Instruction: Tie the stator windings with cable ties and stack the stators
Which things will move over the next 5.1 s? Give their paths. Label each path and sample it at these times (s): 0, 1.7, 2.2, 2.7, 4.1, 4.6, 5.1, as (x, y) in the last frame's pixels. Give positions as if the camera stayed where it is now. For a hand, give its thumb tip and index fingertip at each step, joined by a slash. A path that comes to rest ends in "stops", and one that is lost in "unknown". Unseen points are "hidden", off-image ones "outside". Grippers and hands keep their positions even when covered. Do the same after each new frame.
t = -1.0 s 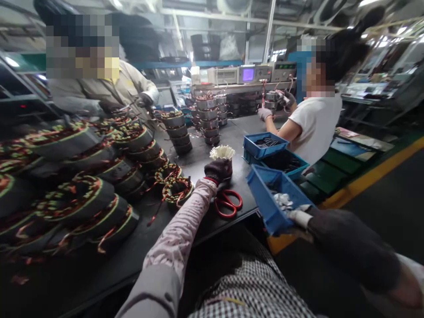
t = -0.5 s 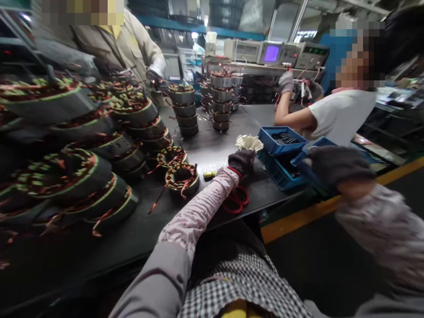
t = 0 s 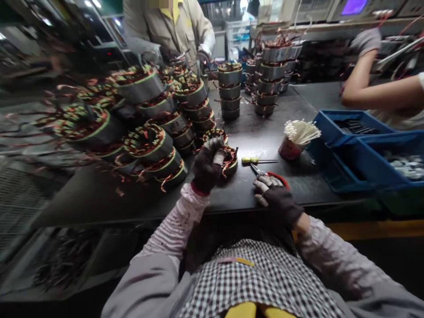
red-handled scissors: (270, 179) (304, 183) (305, 184) hidden hidden (310, 186) (310, 186)
yellow-handled awl: (252, 161) (318, 171) (318, 164) hidden hidden (304, 161) (304, 161)
copper-wound stator: (225, 163) (232, 170) (232, 170) (233, 170) (239, 176) stops
left hand: (228, 153)/(232, 148) (218, 160)/(217, 157) unknown
right hand: (263, 190)/(258, 181) (308, 174)/(308, 172) (310, 171)/(312, 170) (285, 168)/(283, 161) (290, 143)/(292, 145) unknown

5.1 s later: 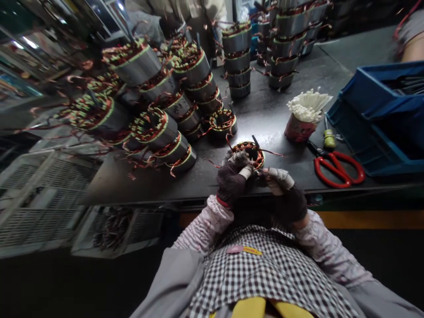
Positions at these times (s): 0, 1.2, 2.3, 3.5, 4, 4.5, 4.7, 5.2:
white cable tie: (259, 171) hidden hidden (279, 150) (270, 139) hidden hidden hidden
left hand: (250, 164)/(251, 158) (254, 168)/(256, 164) (243, 175)/(238, 159) (233, 165)/(244, 170) (246, 153)/(237, 139) (244, 155)/(243, 144) (248, 164)/(251, 159) (258, 169)/(257, 158)

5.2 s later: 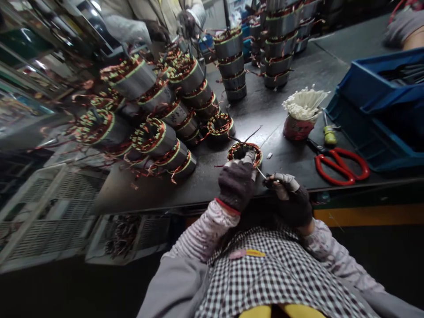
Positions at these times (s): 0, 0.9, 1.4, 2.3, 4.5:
copper-wound stator: (245, 158) (246, 158) (245, 156) (244, 154) (255, 158)
white cable tie: hidden (269, 138) (267, 137) hidden (276, 132)
white cable tie: (262, 174) (257, 168) (255, 165) (265, 134) (280, 140)
left hand: (258, 170)/(257, 159) (253, 163)/(254, 162) (254, 164)/(255, 160) (254, 164)/(256, 161) (252, 168)/(258, 166)
right hand: (273, 182)/(266, 181) (258, 172)/(259, 171) (257, 166)/(256, 166) (259, 157)/(259, 159) (326, 118)/(328, 120)

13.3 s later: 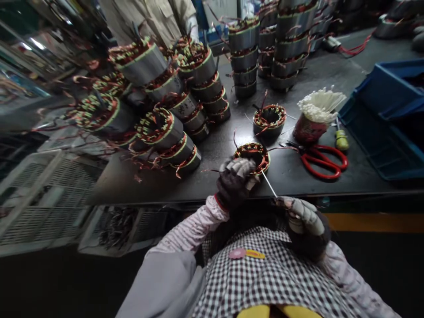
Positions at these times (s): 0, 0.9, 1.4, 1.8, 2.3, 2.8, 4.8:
white cable tie: (269, 184) (262, 179) (262, 174) (271, 165) (275, 162) (262, 178) (277, 135)
left hand: (257, 174)/(252, 164) (256, 169)/(257, 164) (259, 170)/(260, 167) (260, 170)/(261, 167) (260, 171)/(263, 168) (262, 175)/(262, 171) (257, 163)/(255, 158)
right hand: (284, 215)/(283, 207) (267, 191)/(261, 185) (264, 175)/(264, 175) (262, 175)/(261, 175) (261, 171)/(257, 169) (262, 176)/(263, 179) (281, 189)/(276, 186)

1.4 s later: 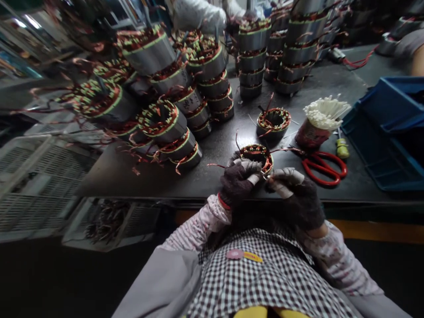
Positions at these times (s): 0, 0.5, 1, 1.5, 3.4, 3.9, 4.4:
white cable tie: (265, 177) (274, 168) (278, 165) (265, 180) (281, 139) stops
white cable tie: hidden hidden hidden hidden (275, 176) (277, 183) (267, 173)
left hand: (261, 173)/(262, 169) (262, 173)/(263, 169) (262, 174)/(265, 170) (263, 177)/(264, 174) (259, 165)/(257, 160) (259, 169)/(259, 163) (260, 165)/(261, 167)
right hand: (267, 178)/(266, 178) (265, 178)/(263, 177) (264, 174)/(260, 171) (265, 179)/(266, 181) (282, 193)/(277, 189) (287, 204)/(282, 201) (269, 174)/(269, 173)

